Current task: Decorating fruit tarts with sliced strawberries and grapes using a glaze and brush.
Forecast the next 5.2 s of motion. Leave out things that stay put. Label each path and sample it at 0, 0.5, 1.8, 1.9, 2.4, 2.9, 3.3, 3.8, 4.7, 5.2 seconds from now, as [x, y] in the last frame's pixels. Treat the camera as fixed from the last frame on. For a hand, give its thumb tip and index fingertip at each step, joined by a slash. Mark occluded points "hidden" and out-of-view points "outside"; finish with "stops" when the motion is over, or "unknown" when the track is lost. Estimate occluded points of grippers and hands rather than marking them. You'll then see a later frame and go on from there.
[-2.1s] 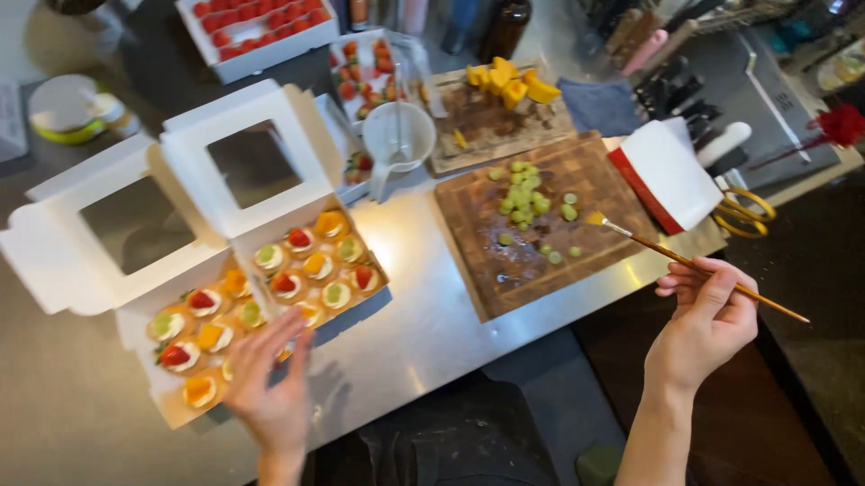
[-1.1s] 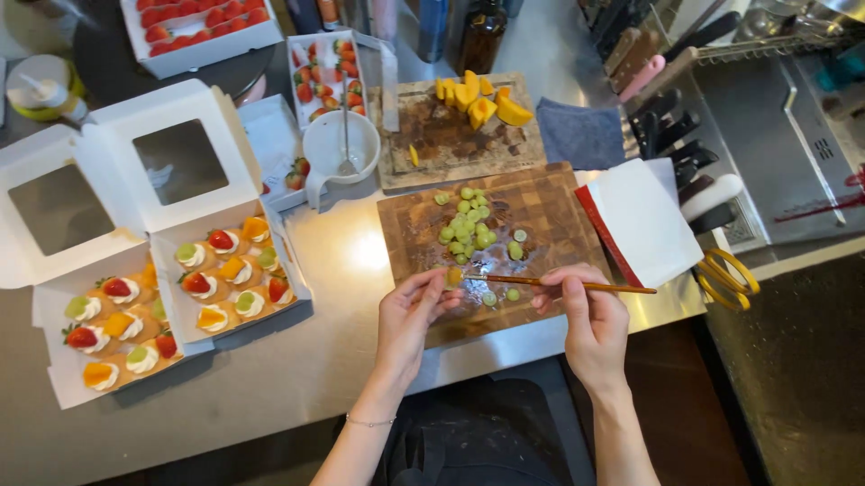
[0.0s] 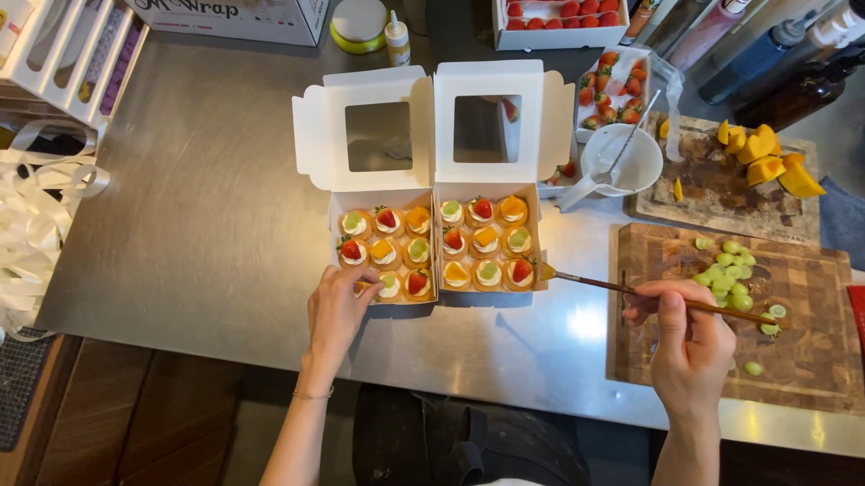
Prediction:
left hand: [379, 290]/[374, 281] [381, 288]/[379, 282] outside outside outside outside outside outside outside outside
right hand: [668, 294]/[647, 295] [665, 299]/[650, 296] outside outside outside outside outside outside outside outside

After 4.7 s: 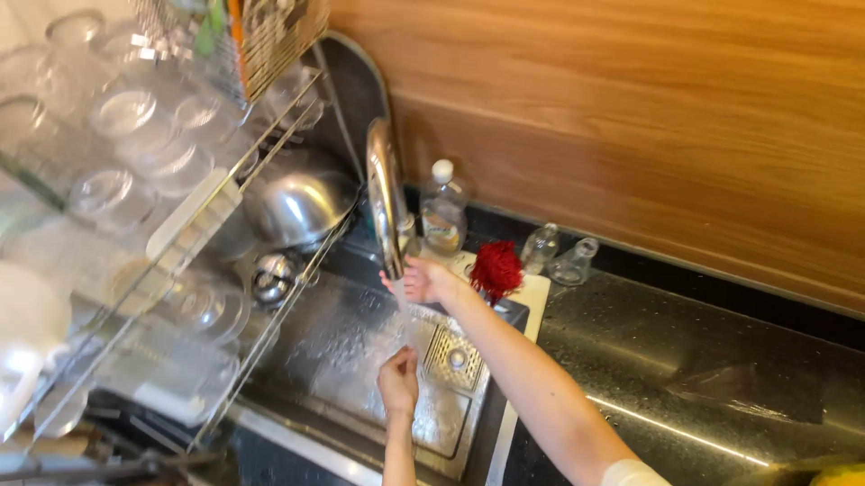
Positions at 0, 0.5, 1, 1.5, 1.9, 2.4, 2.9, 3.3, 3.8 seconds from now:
white paper towels: hidden hidden outside [618, 350] [624, 418] outside outside outside hidden
right hand: [406, 257]/[393, 276] [480, 340]/[484, 333] outside [650, 392]/[637, 391] [665, 424]/[667, 429] outside outside outside unknown

